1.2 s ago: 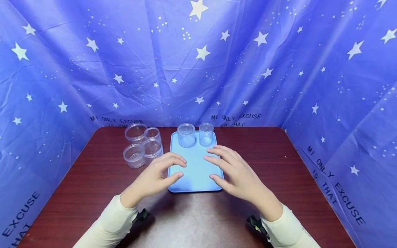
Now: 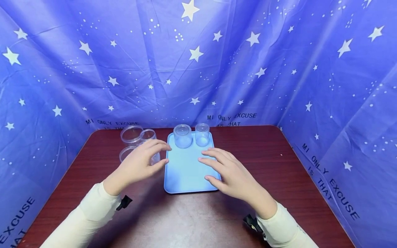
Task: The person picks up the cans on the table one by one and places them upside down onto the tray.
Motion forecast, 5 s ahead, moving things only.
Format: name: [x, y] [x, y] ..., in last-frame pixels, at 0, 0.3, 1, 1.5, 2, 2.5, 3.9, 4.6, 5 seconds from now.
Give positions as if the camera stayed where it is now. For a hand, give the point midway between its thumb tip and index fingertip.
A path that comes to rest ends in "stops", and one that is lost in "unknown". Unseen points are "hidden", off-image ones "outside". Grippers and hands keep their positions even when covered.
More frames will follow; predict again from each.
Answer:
large clear plastic can: [151, 158] [151, 158] [151, 158] [151, 158] [151, 158] [151, 160] [154, 150] [163, 143] [171, 146]
left hand: [174, 156] [170, 152] [165, 151] [163, 152] [161, 154] [162, 156] [160, 143] [162, 135] [165, 139]
right hand: [207, 169] [207, 169] [206, 170] [208, 171] [207, 172] [208, 172] [213, 167] [215, 165] [217, 162]

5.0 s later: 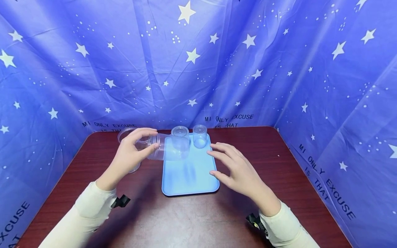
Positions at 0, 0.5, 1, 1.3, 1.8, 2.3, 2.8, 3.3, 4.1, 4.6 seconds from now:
large clear plastic can: [168, 147] [175, 154] [183, 161] [185, 164] [186, 165] [187, 166] [188, 166] [188, 166] [190, 166] [192, 165]
left hand: [162, 140] [163, 148] [169, 155] [171, 157] [172, 159] [174, 160] [174, 161] stops

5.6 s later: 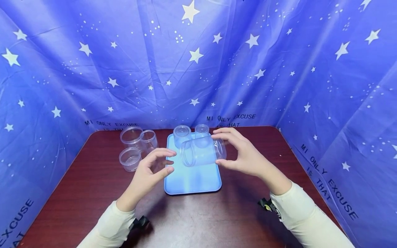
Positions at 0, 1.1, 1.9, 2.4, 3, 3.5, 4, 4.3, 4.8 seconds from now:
large clear plastic can: [203, 150] [202, 140] [201, 144] [201, 145] [202, 148] stops
left hand: [177, 163] [183, 170] [185, 173] [185, 174] [186, 175] stops
right hand: [219, 150] [208, 134] [203, 137] [203, 139] [203, 142] stops

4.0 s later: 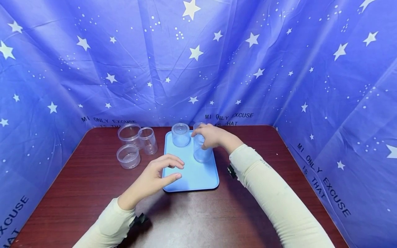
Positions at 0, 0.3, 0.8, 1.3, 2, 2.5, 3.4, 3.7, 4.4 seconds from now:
right hand: [202, 142] [202, 143] [201, 143] [202, 142] [203, 134] [207, 139] [215, 155] [215, 158] [215, 160]

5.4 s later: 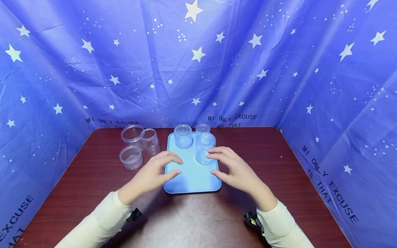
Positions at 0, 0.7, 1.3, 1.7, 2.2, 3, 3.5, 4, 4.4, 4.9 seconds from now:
left hand: [186, 169] [179, 150] [174, 134] [169, 131] [164, 131] [161, 137] [161, 138] [160, 137] [159, 134] [160, 133]

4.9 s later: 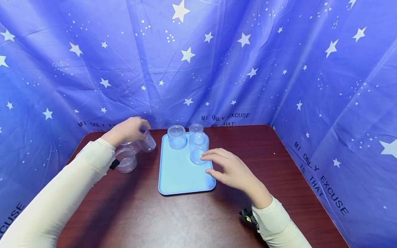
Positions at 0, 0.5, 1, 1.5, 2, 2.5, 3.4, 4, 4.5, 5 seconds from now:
slim clear plastic can: [146, 139] [148, 138] [150, 136] [153, 136] [155, 138] [161, 141] [178, 150] [182, 154] [185, 157] [187, 158]
left hand: [153, 134] [152, 131] [152, 132] [154, 133] [154, 136] [159, 142] [170, 155] [172, 160] [174, 161] [175, 163]
right hand: [209, 166] [210, 166] [210, 166] [211, 164] [212, 163] [213, 161] stops

